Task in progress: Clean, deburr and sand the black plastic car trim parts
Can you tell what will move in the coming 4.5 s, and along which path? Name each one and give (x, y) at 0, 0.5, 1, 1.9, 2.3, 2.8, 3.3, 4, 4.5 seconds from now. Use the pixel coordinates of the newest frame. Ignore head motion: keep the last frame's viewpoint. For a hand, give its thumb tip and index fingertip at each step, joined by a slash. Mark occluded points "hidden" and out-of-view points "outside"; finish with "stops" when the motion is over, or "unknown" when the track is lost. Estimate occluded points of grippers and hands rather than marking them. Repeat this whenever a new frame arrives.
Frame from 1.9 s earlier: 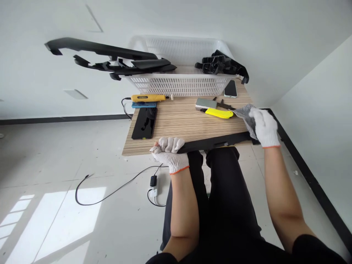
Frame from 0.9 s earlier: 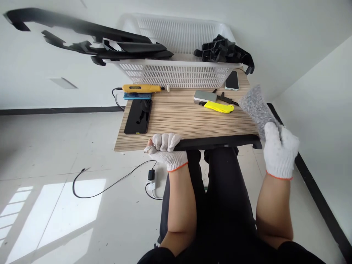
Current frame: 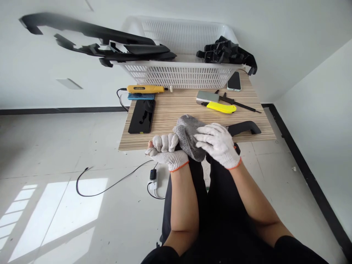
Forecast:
long black plastic trim strip: (229, 131) (209, 134) (204, 138) (195, 139) (209, 135) (228, 131) (201, 140) (233, 131) (212, 136)
grey cleaning cloth: (190, 136) (200, 134) (217, 131) (214, 132) (242, 122) (198, 129) (219, 132) (196, 134) (210, 132)
left hand: (147, 141)/(161, 151) (149, 142)/(161, 151) (157, 139)/(166, 149) (155, 140)/(165, 149) (150, 142)/(163, 150) (159, 142)/(169, 151) (155, 141)/(164, 149) (157, 140)/(166, 149) (164, 138)/(170, 148)
right hand: (196, 142)/(193, 137) (207, 137)/(205, 132) (228, 132)/(223, 128) (221, 133)/(220, 125) (253, 125)/(256, 117) (192, 143)/(190, 130) (228, 139)/(227, 125) (202, 145)/(198, 134) (217, 137)/(218, 130)

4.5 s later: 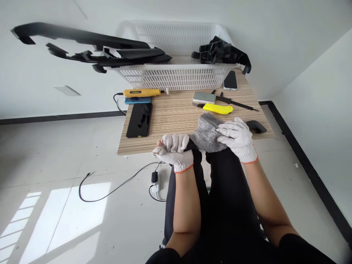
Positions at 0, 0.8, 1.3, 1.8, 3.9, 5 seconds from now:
long black plastic trim strip: (209, 136) (198, 141) (206, 137) (199, 140) (219, 138) (220, 139)
grey cleaning cloth: (208, 133) (216, 132) (219, 129) (217, 133) hidden hidden
left hand: (161, 141)/(168, 150) (159, 142)/(169, 151) (156, 143)/(168, 153) (154, 148)/(167, 154) (158, 144)/(168, 151) (157, 144)/(168, 151)
right hand: (215, 137)/(216, 130) (223, 134)/(223, 129) (234, 128)/(228, 123) (228, 135)/(226, 124) unknown

